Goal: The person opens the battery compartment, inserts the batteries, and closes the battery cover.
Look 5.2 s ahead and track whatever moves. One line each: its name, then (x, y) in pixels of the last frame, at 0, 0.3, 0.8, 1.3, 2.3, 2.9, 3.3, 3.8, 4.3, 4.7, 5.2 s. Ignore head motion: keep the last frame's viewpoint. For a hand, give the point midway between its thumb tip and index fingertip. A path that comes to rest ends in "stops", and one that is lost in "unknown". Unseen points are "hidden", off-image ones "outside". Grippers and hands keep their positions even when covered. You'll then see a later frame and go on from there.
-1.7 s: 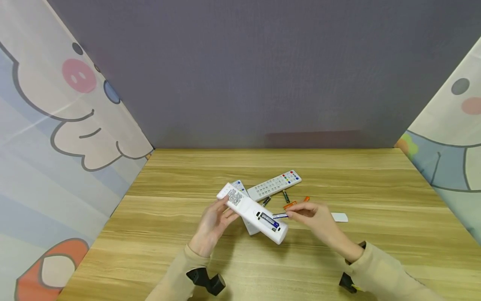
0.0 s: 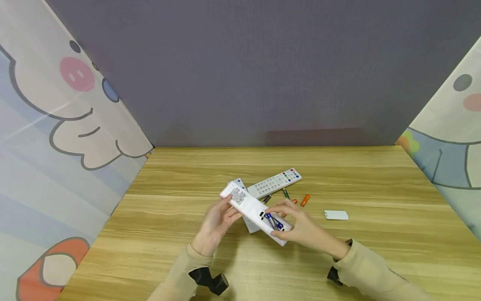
white remote control: (256, 213) (256, 213) (257, 213) (257, 214) (256, 213) (253, 214) (250, 215) (247, 215) stops
blue battery: (273, 222) (271, 224) (271, 225) (271, 226) (270, 226) (267, 226) (264, 226) (260, 228) stops
left hand: (230, 197) (230, 198) (231, 197) (231, 199) (231, 198) (228, 199) (225, 199) (222, 199) stops
right hand: (268, 228) (270, 238) (269, 238) (269, 238) (270, 241) (289, 233) (308, 227) (322, 221) (330, 219) stops

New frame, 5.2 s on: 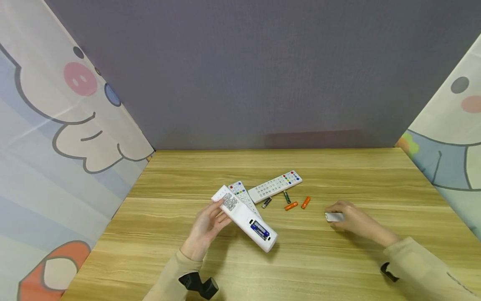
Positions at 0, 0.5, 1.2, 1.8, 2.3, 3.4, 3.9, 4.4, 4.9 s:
white remote control: (244, 218) (244, 218) (245, 219) (247, 217) (250, 216) (254, 215) stops
blue battery: (259, 232) (258, 232) (258, 232) (261, 230) (265, 228) (270, 227) stops
white battery cover: (335, 217) (335, 216) (329, 215) (317, 215) (302, 215) (285, 216) (280, 218) stops
left hand: (222, 203) (222, 203) (222, 203) (224, 202) (227, 201) (231, 200) stops
right hand: (332, 221) (332, 222) (326, 219) (314, 218) (302, 217) (283, 221) (280, 223) (278, 224) (277, 227)

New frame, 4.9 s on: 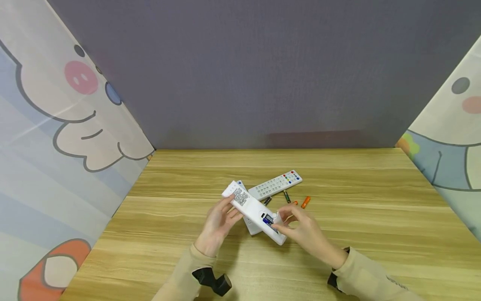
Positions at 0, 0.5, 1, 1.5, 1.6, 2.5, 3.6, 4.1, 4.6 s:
white battery cover: (278, 219) (276, 221) (273, 223) (271, 225) (270, 225) (269, 228) (272, 227) hidden hidden
right hand: (277, 226) (272, 226) (270, 228) (268, 228) (267, 229) (269, 240) (269, 238) (266, 237) (264, 239)

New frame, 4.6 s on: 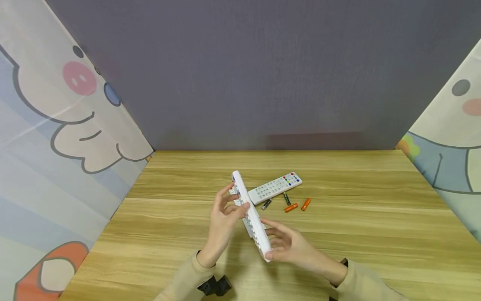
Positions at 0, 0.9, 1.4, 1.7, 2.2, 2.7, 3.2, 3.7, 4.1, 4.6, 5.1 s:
white remote control: (251, 215) (229, 213) (209, 207) (201, 202) (190, 197) stops
left hand: (240, 197) (228, 195) (213, 191) (206, 188) (197, 185) (192, 184) (193, 184) (195, 187) (195, 186) (206, 182) (221, 187)
right hand: (263, 242) (296, 233) (311, 229) (315, 230) (318, 235) stops

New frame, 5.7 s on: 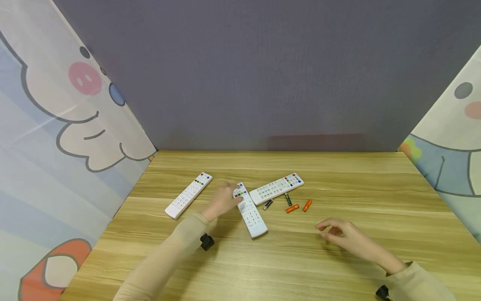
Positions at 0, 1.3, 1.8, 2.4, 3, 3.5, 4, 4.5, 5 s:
white remote control: (249, 210) (248, 210) (242, 212) (235, 213) (235, 214) (232, 214) (228, 213) (230, 209) (236, 208)
left hand: (240, 195) (253, 208) (247, 211) (240, 208) (241, 205) (240, 205) (236, 204) (234, 198) (237, 197)

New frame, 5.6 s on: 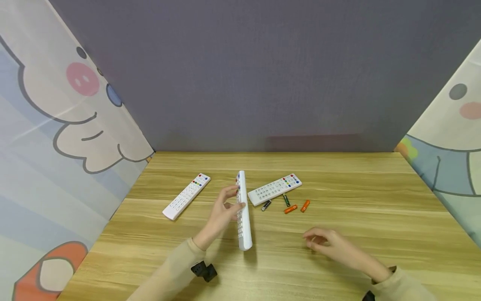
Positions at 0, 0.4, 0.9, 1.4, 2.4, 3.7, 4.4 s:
white remote control: (243, 211) (246, 209) (248, 208) (251, 208) (256, 209) stops
right hand: (308, 247) (299, 249) (287, 251) (278, 239) (273, 231) (277, 238) (274, 240)

